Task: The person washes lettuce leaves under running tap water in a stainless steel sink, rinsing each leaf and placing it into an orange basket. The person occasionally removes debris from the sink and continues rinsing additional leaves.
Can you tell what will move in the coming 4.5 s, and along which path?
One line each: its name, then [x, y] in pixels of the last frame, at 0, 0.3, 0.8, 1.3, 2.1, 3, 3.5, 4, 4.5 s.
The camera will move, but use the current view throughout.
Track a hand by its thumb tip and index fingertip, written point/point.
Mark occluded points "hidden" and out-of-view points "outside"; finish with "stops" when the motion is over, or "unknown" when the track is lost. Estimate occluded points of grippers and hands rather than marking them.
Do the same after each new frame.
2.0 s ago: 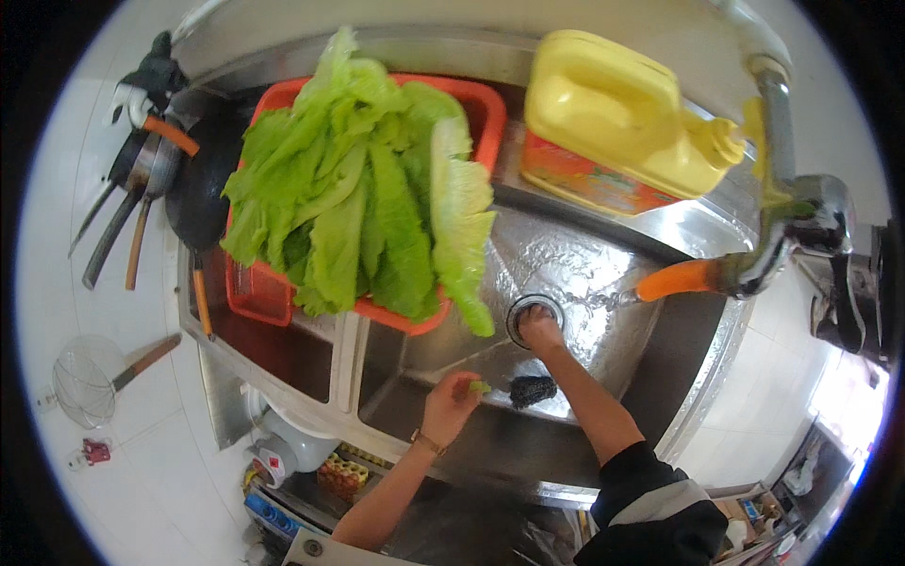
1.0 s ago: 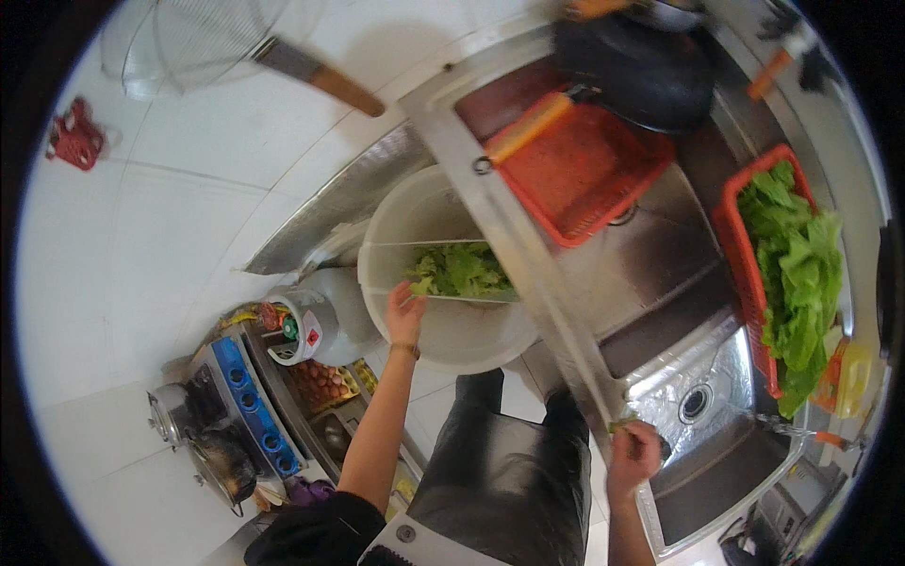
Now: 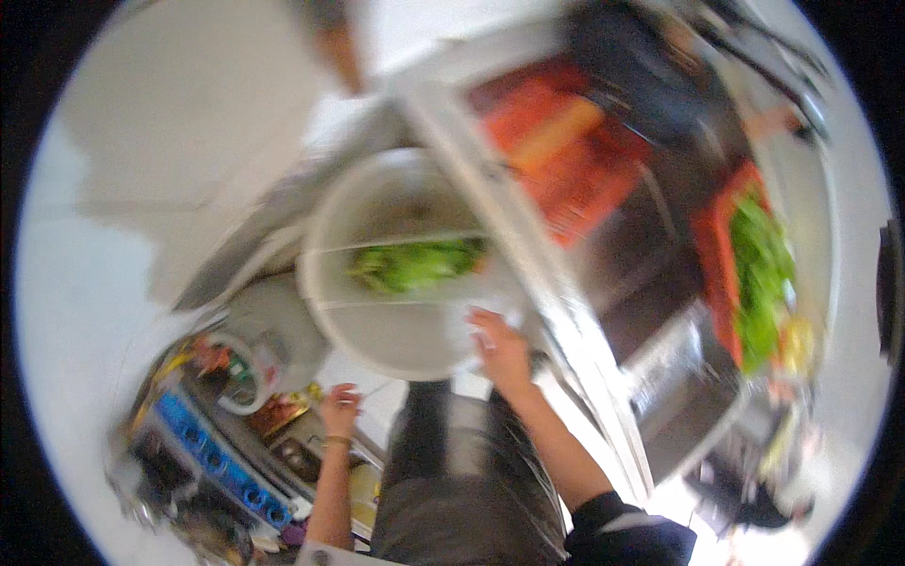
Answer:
dark steel wool scrubber: [630, 406] [630, 406] [618, 403] [617, 398] [676, 392] stops
round metal drain strainer: [654, 364] [654, 364] [654, 364] [654, 364] [654, 364] [660, 398] [673, 424] [476, 276] [556, 331]
left hand: [358, 400]/[352, 390] [368, 394]/[364, 393] [467, 417]/[463, 412] [541, 454]/[532, 460] [679, 349]/[676, 349] [645, 410]/[647, 407] [564, 448]/[578, 438] [345, 482]/[346, 474] [348, 453]/[349, 442]
right hand: [475, 330]/[475, 323] [651, 401]/[649, 399] [620, 414]/[627, 413] [619, 401]/[630, 403] [740, 396]/[745, 387] [662, 399]/[647, 392] [679, 430]/[665, 393] [468, 290]/[470, 264] [499, 274]/[492, 259]

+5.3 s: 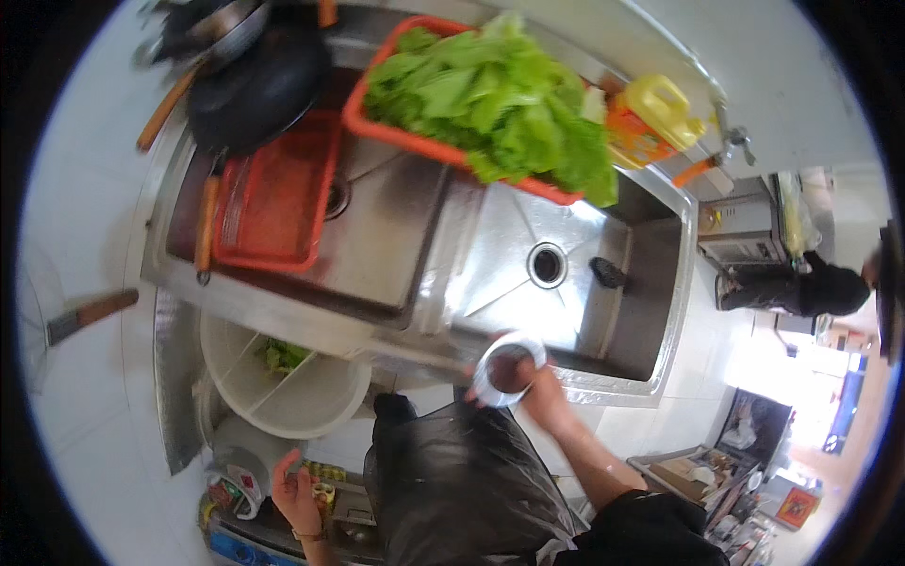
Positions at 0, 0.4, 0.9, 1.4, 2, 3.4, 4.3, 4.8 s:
dark steel wool scrubber: [608, 272] [608, 272] [608, 272] [608, 272] [608, 272] [572, 291] stops
round metal drain strainer: [509, 369] [542, 267] stops
long pale lettuce leaf: [597, 149] [597, 149] [597, 149] [597, 149] [597, 149] [597, 149] [597, 149] [581, 131]
left hand: [303, 472]/[297, 456] [437, 420]/[436, 402] [581, 283]/[581, 277] [551, 212]/[571, 215] [539, 212]/[544, 216] [557, 232]/[570, 237] [581, 256]/[573, 254] [571, 143]/[568, 125]
right hand: [519, 365]/[490, 341] [547, 275]/[556, 270] [537, 268]/[544, 267] [716, 200]/[708, 178] [588, 235]/[592, 230] [579, 308]/[575, 299] [571, 239]/[563, 237] [753, 196]/[734, 167]

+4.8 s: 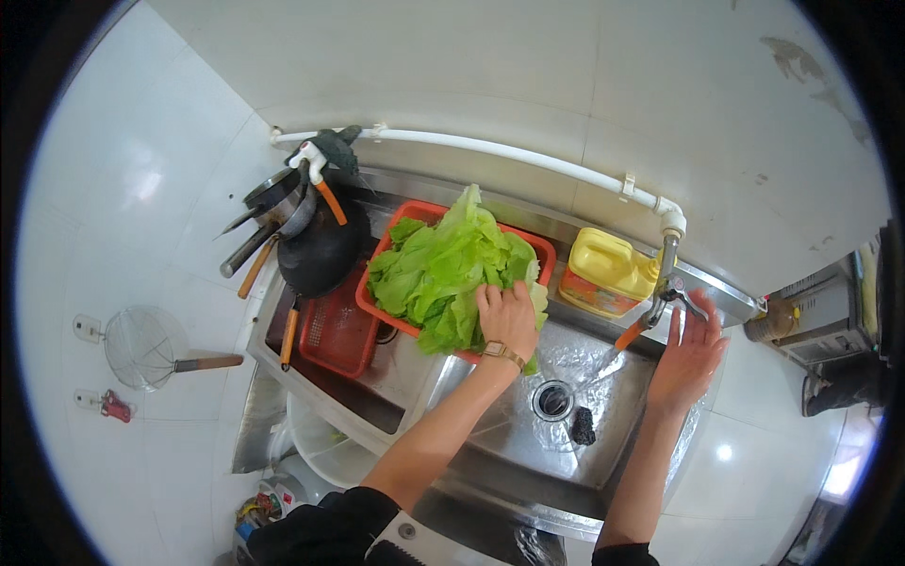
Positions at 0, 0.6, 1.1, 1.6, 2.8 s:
chrome faucet lever handle: [692, 303] [670, 311] stops
long pale lettuce leaf: [529, 297] [397, 242] [384, 232] stops
broad green lettuce leaf: [458, 233] [458, 233] [446, 218] [445, 197] [481, 291]
left hand: [523, 308]/[520, 292] [386, 245]/[381, 231] [421, 281]/[417, 246] [410, 272]/[413, 240] [390, 248]/[394, 247]
right hand: [723, 340]/[708, 303] [546, 310]/[548, 295] [465, 191]/[480, 192] [497, 177]/[503, 178] [491, 309]/[511, 289]

